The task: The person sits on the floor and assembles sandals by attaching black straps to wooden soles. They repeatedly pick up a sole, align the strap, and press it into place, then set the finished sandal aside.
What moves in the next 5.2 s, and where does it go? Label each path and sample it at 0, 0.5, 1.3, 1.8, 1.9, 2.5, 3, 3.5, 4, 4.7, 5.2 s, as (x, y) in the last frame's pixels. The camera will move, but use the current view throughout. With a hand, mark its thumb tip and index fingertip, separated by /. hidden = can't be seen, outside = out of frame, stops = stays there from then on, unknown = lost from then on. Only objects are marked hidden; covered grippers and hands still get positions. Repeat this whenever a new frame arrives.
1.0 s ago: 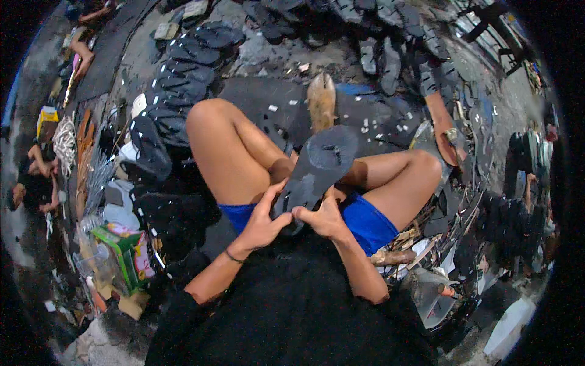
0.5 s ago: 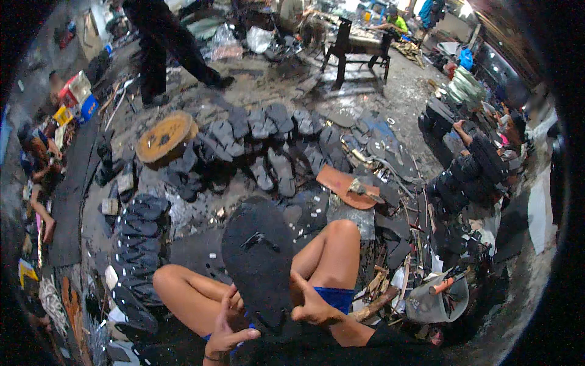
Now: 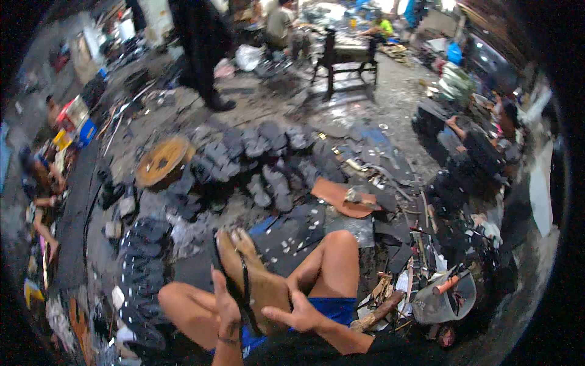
black flip-flop sandal: (230, 284) (229, 263) (137, 253) stops
black flip-flop sandal: (212, 162) (212, 162) (212, 162) (214, 177) (216, 204) (242, 320) (268, 350) (268, 345) (250, 328) (229, 312) (214, 311)
wooden foot-shaped shoe last: (256, 285) (266, 238) (260, 237) stops
wooden foot-shaped shoe last: (247, 247) (247, 247) (247, 247) (247, 247) (247, 247) (247, 247) (247, 247) (247, 247) (247, 247) (247, 320) (237, 331)
left hand: (214, 268)/(236, 253) (179, 249)/(217, 231) (132, 263)/(124, 264) (190, 262)/(177, 251) (192, 256)/(179, 245) (250, 320)/(240, 310) (275, 358)/(270, 339) (277, 357)/(269, 345) (243, 322)/(244, 311) (200, 307)/(218, 292) (199, 327)/(218, 304)
right hand: (266, 311)/(268, 276) (269, 251)/(274, 232) (225, 214)/(223, 199) (241, 195)/(242, 185) (249, 234)/(250, 219) (256, 320)/(256, 310) (295, 352)/(273, 332) (300, 341)/(286, 335) (248, 274)/(259, 251) (280, 348)/(276, 317) (275, 352)/(264, 323)

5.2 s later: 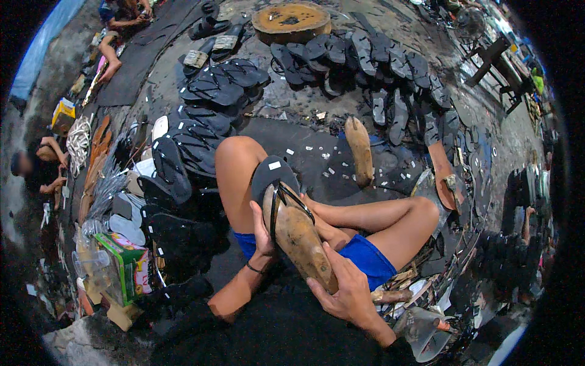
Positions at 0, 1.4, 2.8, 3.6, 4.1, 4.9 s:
black flip-flop sandal: (279, 197) (276, 192) (299, 174) (289, 182) (268, 182) (340, 234)
wooden foot-shaped shoe last: (299, 237) (303, 231) (333, 147) (308, 215) (296, 192) (308, 230)
left hand: (245, 203)/(287, 190) (247, 200)/(286, 185) (282, 161)/(310, 160) (264, 184)/(297, 177) (275, 183)/(296, 179) (305, 238)/(313, 210)
right hand: (313, 281)/(330, 244) (317, 274)/(333, 240) (340, 159)/(345, 146) (314, 261)/(335, 227) (304, 236)/(330, 207) (323, 252)/(314, 236)

